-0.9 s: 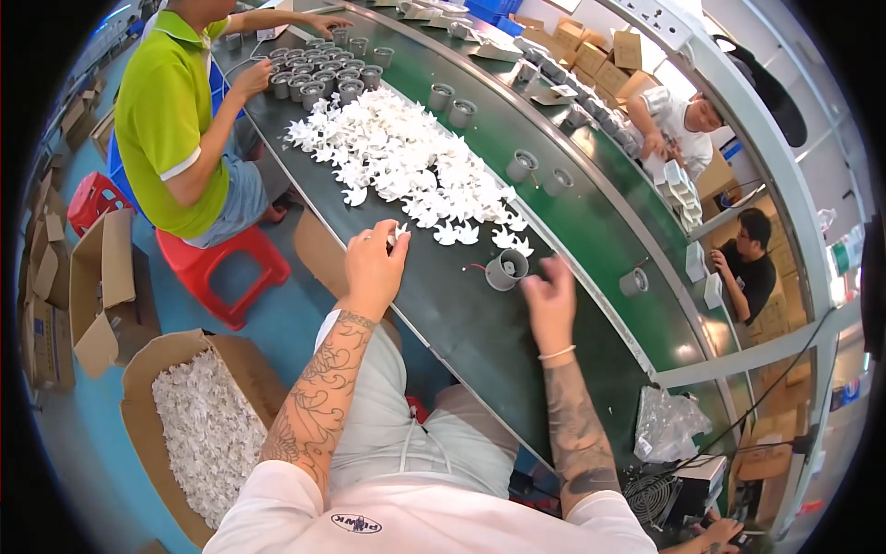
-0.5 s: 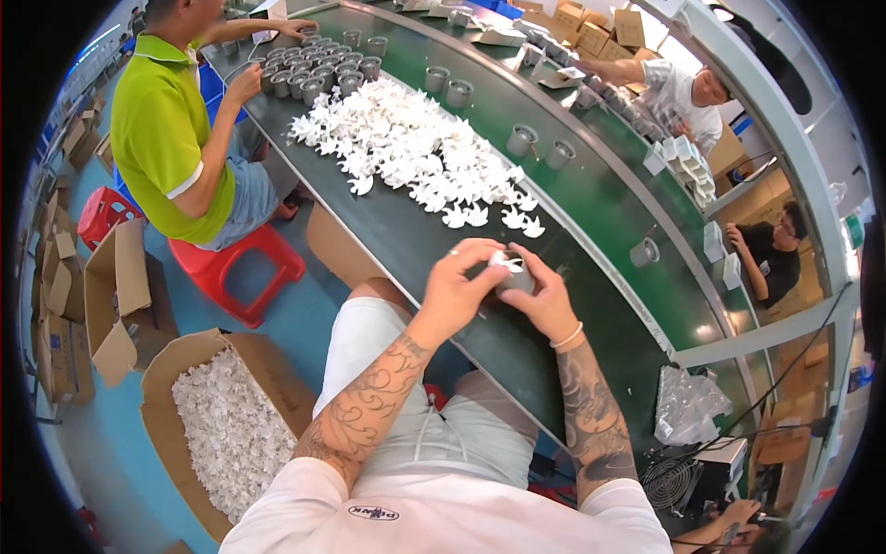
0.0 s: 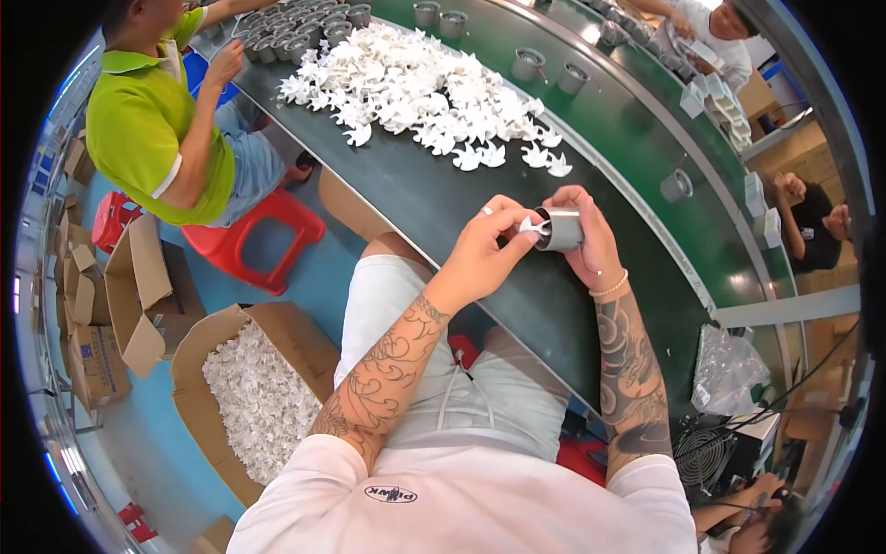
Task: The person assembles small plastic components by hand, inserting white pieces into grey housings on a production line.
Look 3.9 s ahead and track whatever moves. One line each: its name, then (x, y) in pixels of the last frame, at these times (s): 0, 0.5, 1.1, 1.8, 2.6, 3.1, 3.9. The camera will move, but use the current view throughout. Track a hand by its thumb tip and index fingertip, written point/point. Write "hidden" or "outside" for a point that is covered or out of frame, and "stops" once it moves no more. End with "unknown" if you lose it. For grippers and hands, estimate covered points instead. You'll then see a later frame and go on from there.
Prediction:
grey plastic housing: (559, 230) (549, 226) (547, 229) (546, 231) (537, 237) (545, 238) (661, 173)
white plastic fan piece: (534, 227) (539, 241) (538, 242) (536, 237) (527, 249) hidden hidden
left hand: (528, 232)/(533, 223) (533, 243)/(535, 230) (529, 249)/(532, 234) (530, 240)/(523, 232) (522, 247)/(507, 240) (526, 234)/(511, 229) (466, 184)/(462, 172)
right hand: (590, 194)/(555, 200) (577, 188)/(532, 189) (582, 185)/(527, 203) (580, 184)/(528, 202) (560, 199)/(528, 213) (561, 201)/(533, 214) (707, 233)/(730, 224)

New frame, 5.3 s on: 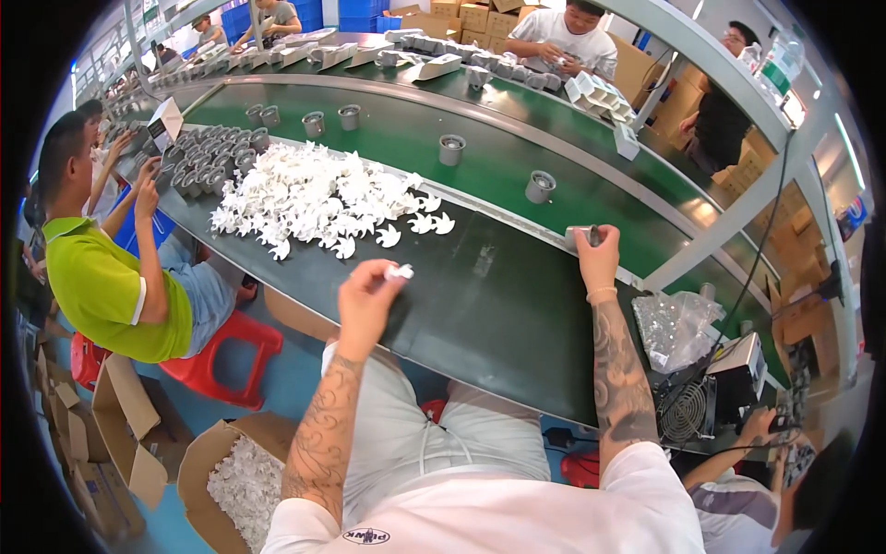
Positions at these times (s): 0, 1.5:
grey plastic housing: (583, 238) (478, 320)
white plastic fan piece: (399, 273) (477, 334)
left hand: (399, 282)/(396, 270) (469, 340)/(458, 326)
right hand: (585, 226)/(599, 227) (490, 291)/(468, 306)

